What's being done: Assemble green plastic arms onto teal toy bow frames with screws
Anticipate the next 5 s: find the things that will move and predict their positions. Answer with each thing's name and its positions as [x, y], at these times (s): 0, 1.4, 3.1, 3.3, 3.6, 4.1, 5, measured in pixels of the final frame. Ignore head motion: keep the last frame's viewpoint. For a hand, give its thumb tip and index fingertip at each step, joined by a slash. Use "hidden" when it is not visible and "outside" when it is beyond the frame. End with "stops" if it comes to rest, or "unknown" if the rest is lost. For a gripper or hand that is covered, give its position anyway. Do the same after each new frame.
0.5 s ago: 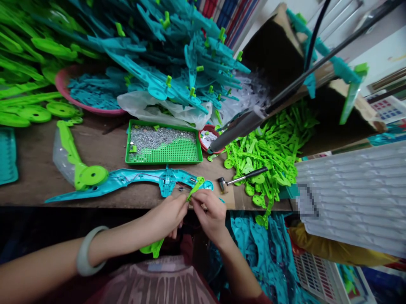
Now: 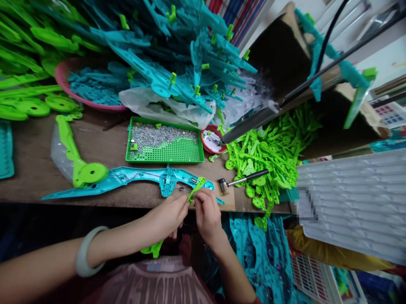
teal toy bow frame: [143, 177] [143, 177] [143, 177] [143, 177] [143, 177] [143, 177] [132, 174]
green arm base half: [194, 189] [199, 197] [228, 190] [217, 188] [211, 186] [212, 188] [213, 184]
small black-handled hammer: [242, 179] [245, 176] [247, 162] stops
left hand: [188, 205]/[187, 214] [209, 196]/[197, 208] [211, 199]/[205, 201] [197, 194]/[194, 196] [197, 199]/[193, 201] [192, 201]/[193, 200] [194, 196]/[191, 196]
right hand: [198, 199]/[192, 196] [238, 180]/[233, 179] [244, 176]/[236, 180] [230, 169]/[227, 177] [225, 170]/[225, 177] [227, 171]/[228, 177] [210, 194]/[208, 193]

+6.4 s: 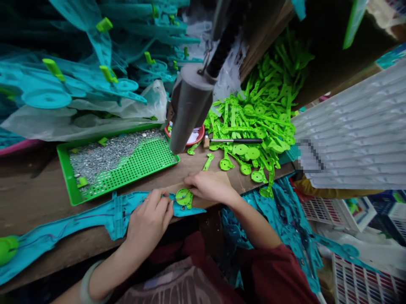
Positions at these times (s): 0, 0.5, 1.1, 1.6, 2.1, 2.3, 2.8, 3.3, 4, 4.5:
teal toy bow frame: [89, 219] [88, 216] [88, 226] [100, 216] [110, 208] [114, 205] [81, 227] [76, 224] [83, 217] [87, 209]
translucent plastic blade insert: hidden hidden hidden hidden [249, 64] [295, 123] [235, 187] [207, 163] [187, 188] [189, 190]
left hand: [171, 201]/[169, 206] [166, 196]/[167, 201] [174, 200]/[181, 199] unknown
right hand: [192, 188]/[190, 189] [189, 193]/[187, 195] [194, 201]/[185, 195] [232, 116]/[227, 114] [261, 69]/[259, 71] [300, 105]/[304, 103] [233, 186]/[230, 180] [218, 176]/[213, 172] [198, 188]/[192, 186] [198, 188]/[191, 185]

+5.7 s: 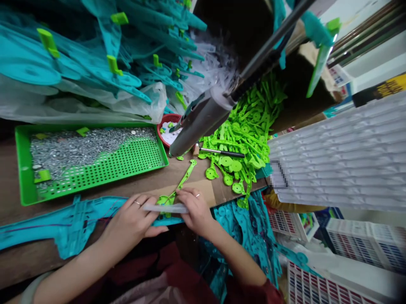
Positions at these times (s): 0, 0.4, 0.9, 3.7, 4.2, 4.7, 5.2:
teal toy bow frame: [44, 229] [42, 230] [45, 227] hidden hidden [111, 202] [28, 232]
translucent plastic blade insert: [164, 209] [175, 197] [202, 187] [189, 188] stops
green arm half with round end: [246, 194] [246, 194] [246, 194] [246, 194] [264, 190] hidden hidden
right hand: [183, 208]/[173, 198] [195, 198]/[187, 191] [195, 189]/[195, 190] [257, 186]/[260, 186] [268, 182]/[256, 180] [241, 134]/[244, 130] [209, 204]/[201, 193]

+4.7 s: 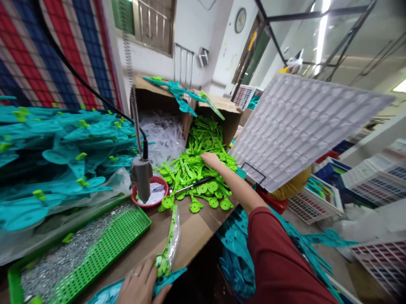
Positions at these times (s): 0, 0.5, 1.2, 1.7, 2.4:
teal toy bow frame: [108, 295] outside stops
green arm base half: [169, 241] [164, 247] stops
green arm cover half: hidden [183, 252] [156, 251] [172, 236] [165, 234]
left hand: [167, 281]/[159, 270] [178, 270]/[185, 265] [150, 297]/[156, 290] [176, 263]/[183, 266] [153, 286]/[146, 260]
right hand: [201, 164]/[201, 159] [184, 236]/[177, 230] [178, 184]/[174, 184] [175, 287]/[159, 254] [163, 282]/[153, 255]

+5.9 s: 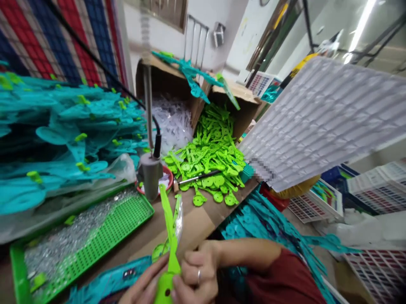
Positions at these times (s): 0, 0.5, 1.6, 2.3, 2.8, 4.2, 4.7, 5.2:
teal toy bow frame: [105, 283] [105, 283] [105, 283] [105, 283] outside outside stops
green arm base half: [167, 241] [167, 241] [174, 225] [173, 224] hidden hidden hidden hidden
translucent plastic blade insert: [180, 221] [180, 221] [180, 221] [180, 221] [182, 237] [185, 241] stops
green arm cover half: [172, 241] [169, 251] [168, 228] [168, 229] [172, 234] [148, 259] stops
grey electric screwdriver: [150, 175] [150, 175] [150, 175] [150, 175] [150, 175] [119, 188] [153, 191] [162, 241]
left hand: [170, 275]/[170, 249] [175, 267]/[173, 240] [165, 273]/[155, 251] [165, 277]/[161, 258] [170, 264]/[166, 242] [125, 228]/[126, 209] [130, 244]/[128, 219] [148, 286]/[139, 271]
right hand: [174, 282]/[175, 275] [179, 291]/[170, 262] [159, 275]/[163, 250] [163, 260]/[167, 237] [179, 216]/[180, 217] [119, 206]/[112, 194] [145, 208]/[140, 193] unknown

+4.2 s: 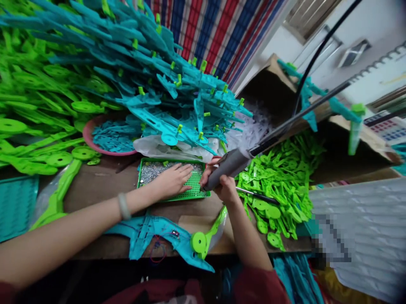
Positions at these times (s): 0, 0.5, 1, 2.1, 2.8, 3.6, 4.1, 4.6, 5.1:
teal toy bow frame: [130, 228] [130, 228] [130, 228] [130, 228] [130, 228] [130, 228] [111, 232] [111, 227] [136, 225]
translucent plastic blade insert: [219, 231] [219, 231] [219, 231] [219, 231] [219, 231] [219, 231] [217, 247] [213, 237] [212, 238]
green arm cover half: [213, 231] [213, 231] [213, 231] [213, 231] [213, 231] [213, 231] [204, 239] [204, 227] [210, 224]
grey electric screwdriver: [228, 166] [243, 183] [262, 236] [261, 266] [206, 224] [202, 172] [194, 171] [262, 185] [261, 196]
left hand: [189, 191]/[193, 177] [197, 207]/[203, 188] [222, 253]/[215, 235] outside/[215, 267] [185, 250]/[185, 230] [155, 210]/[161, 210] [197, 263]/[205, 246] [187, 267]/[198, 246] [187, 270]/[199, 246]
right hand: [222, 179]/[211, 165] [229, 192]/[223, 176] unknown

